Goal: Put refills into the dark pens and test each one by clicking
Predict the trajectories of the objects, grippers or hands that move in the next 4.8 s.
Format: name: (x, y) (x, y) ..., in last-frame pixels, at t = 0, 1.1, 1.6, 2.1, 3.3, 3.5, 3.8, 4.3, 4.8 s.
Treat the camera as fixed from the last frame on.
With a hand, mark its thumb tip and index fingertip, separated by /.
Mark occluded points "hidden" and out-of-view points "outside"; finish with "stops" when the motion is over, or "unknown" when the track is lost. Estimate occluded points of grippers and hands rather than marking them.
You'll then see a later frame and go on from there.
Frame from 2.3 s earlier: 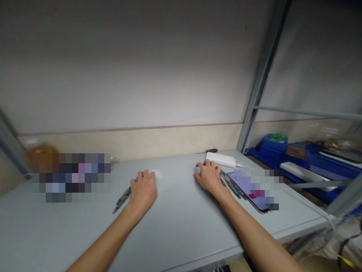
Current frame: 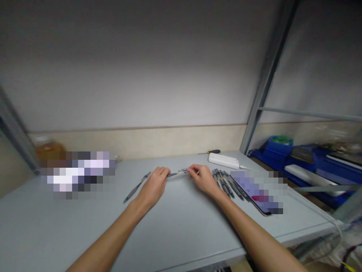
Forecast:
dark grey click pen: (173, 175) (181, 187) (182, 180) (179, 178) (172, 171) (171, 171) stops
left hand: (166, 177)/(171, 177) (174, 184)/(176, 186) (180, 182)/(181, 181) (176, 180)/(179, 179) (165, 168)/(164, 180) (164, 166)/(163, 179) (163, 166)/(162, 179) (163, 165)/(162, 179) (162, 163)/(156, 181)
right hand: (187, 169)/(187, 175) (182, 187)/(185, 191) (186, 180)/(188, 182) (185, 181)/(188, 183) (186, 169)/(185, 172) (187, 167)/(187, 174) (189, 165)/(188, 169) (188, 168)/(188, 166) (190, 168)/(189, 165)

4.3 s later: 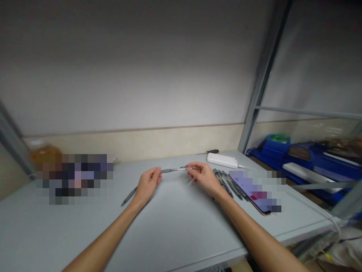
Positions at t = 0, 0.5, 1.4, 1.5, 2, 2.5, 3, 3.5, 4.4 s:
left hand: (161, 167)/(160, 180) (159, 165)/(154, 184) (154, 163)/(151, 180) (154, 163)/(152, 180) (160, 165)/(156, 183) (164, 171)/(162, 178) (162, 170)/(161, 177) (162, 169)/(161, 174) (162, 170)/(161, 171)
right hand: (186, 169)/(186, 167) (187, 169)/(187, 166) (195, 162)/(193, 159) (195, 163)/(193, 159) (188, 169)/(185, 165) (187, 165)/(188, 179) (188, 166)/(187, 168) (185, 170)/(185, 175) (184, 173)/(182, 170)

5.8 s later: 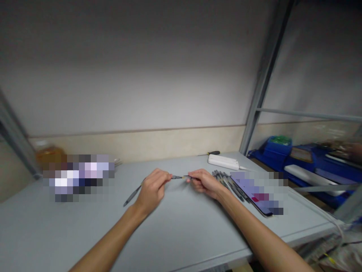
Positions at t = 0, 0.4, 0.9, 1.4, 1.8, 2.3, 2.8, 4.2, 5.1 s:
dark grey click pen: (178, 178) (175, 175) (178, 176) (204, 173) (200, 170) (197, 166) (195, 170) (202, 191) (203, 192)
dark grey click pen: (134, 194) (134, 194) (134, 194) (134, 194) hidden hidden hidden (139, 183) (147, 184)
left hand: (167, 179)/(172, 180) (165, 175)/(166, 175) (168, 180)/(174, 180) (171, 181)/(171, 179) (159, 177)/(158, 178) (156, 179)/(157, 179) (154, 179)/(156, 179) (140, 185)/(143, 180) (149, 186)/(154, 181)
right hand: (187, 171)/(186, 179) (185, 172)/(186, 178) (189, 171)/(191, 178) (205, 151)/(203, 158) (204, 145)/(206, 156) (202, 143)/(204, 154) (199, 146)/(202, 155) (196, 170)/(198, 165) (198, 171)/(199, 171)

